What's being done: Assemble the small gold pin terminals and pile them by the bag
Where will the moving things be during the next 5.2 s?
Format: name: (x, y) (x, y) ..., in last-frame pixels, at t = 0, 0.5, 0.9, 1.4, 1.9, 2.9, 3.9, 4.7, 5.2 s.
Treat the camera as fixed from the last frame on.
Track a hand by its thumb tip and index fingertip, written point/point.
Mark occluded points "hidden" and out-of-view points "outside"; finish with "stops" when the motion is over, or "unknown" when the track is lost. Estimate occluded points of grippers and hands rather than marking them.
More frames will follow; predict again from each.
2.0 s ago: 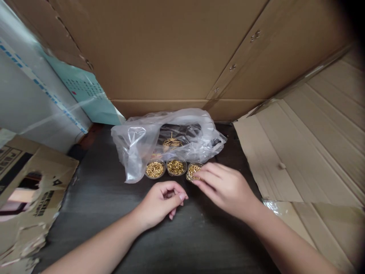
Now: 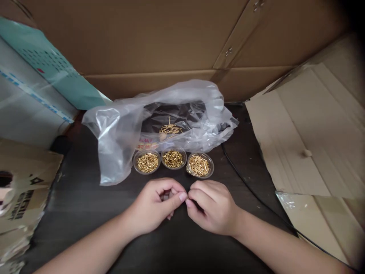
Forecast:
left hand: (188, 195)/(185, 201) (188, 196)/(187, 205) (191, 200)/(188, 205) (190, 199)/(187, 206) (189, 199)/(187, 209) (188, 202)/(188, 212) (190, 198)/(188, 212) (189, 194)/(185, 211) (190, 191)/(183, 212)
right hand: (189, 199)/(192, 206) (193, 202)/(197, 210) (201, 200)/(191, 195) (197, 200)/(195, 208) (198, 198)/(211, 214) (200, 202)/(208, 213) (197, 202)/(200, 214) (195, 198)/(201, 213) (197, 201)/(202, 217)

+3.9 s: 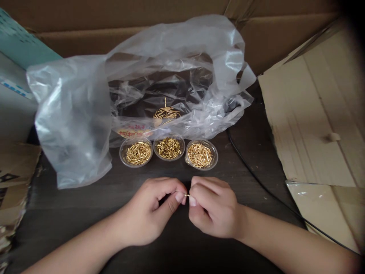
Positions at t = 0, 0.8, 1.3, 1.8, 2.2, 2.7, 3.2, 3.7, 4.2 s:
thin gold pin: (188, 196) (186, 194) (188, 197) (188, 194) (188, 195) (188, 193) (191, 194) (193, 196) (195, 201)
small gold terminal sleeve: (185, 195) (183, 194) (185, 195) hidden hidden hidden (188, 194) (190, 197) (192, 201)
left hand: (187, 194)/(183, 210) (185, 191)/(180, 210) (185, 187)/(178, 210) (187, 186)/(179, 209) (187, 187)/(179, 210) (187, 187)/(181, 210) (191, 193)/(188, 206) (195, 196)/(190, 210) (199, 197)/(193, 218)
right hand: (195, 197)/(197, 212) (191, 195)/(199, 212) (195, 197)/(200, 215) (193, 196)/(198, 211) (194, 195)/(201, 211) (190, 196)/(191, 210) (192, 192)/(206, 206) (193, 196)/(207, 211) (199, 201)/(212, 214)

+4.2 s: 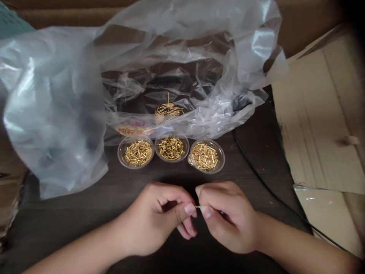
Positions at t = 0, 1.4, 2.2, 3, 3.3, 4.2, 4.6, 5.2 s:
left hand: (204, 204)/(196, 224) (196, 201)/(193, 224) (191, 209)/(194, 224) (188, 201)/(194, 210) (189, 203)/(195, 214) (192, 206)/(192, 222) (191, 210)/(194, 229) (192, 209)/(193, 226)
right hand: (203, 207)/(217, 222) (203, 206)/(212, 223) (201, 212)/(208, 225) (205, 205)/(212, 221) (206, 203)/(216, 219) (201, 204)/(214, 218) (204, 212)/(214, 229) (201, 208)/(210, 225)

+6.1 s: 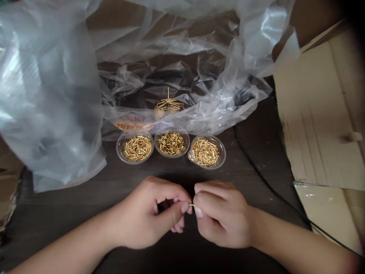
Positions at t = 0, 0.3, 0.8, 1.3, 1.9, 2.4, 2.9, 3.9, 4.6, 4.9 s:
right hand: (200, 204)/(207, 224) (199, 204)/(206, 223) (199, 205)/(208, 222) (201, 202)/(210, 221) (206, 209)/(215, 230) (204, 207)/(208, 226) (206, 207)/(212, 226) (204, 205)/(213, 225) (203, 206)/(204, 221) (202, 204)/(205, 221)

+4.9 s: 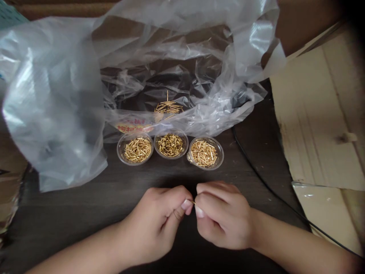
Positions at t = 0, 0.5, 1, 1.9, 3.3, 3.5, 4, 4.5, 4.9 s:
left hand: (188, 202)/(186, 219) (182, 202)/(187, 216) (185, 203)/(186, 219) (181, 205)/(186, 219) (183, 207)/(184, 218) (184, 204)/(182, 217) (184, 202)/(180, 215) (183, 200)/(181, 214) (184, 208)/(180, 221)
right hand: (201, 205)/(204, 221) (199, 205)/(213, 218) (201, 205)/(211, 219) (198, 207)/(199, 221) (193, 203)/(202, 217) (193, 205)/(198, 218) (188, 204)/(189, 213) (192, 203)/(189, 212) (198, 203)/(197, 217)

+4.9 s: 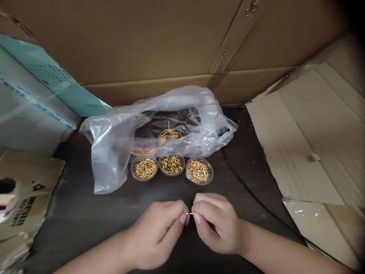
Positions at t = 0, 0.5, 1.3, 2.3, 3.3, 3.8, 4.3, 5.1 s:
thin gold pin: (191, 214) (193, 217) (193, 217) (192, 217) (192, 218) stops
small gold terminal sleeve: (187, 214) (191, 217) (190, 218) (189, 216) (188, 217) (191, 221) stops
right hand: (197, 213)/(197, 226) (199, 216)/(200, 229) (198, 215)/(200, 230) (197, 217)/(199, 232) (199, 218)/(198, 232) (200, 219)/(200, 234) stops

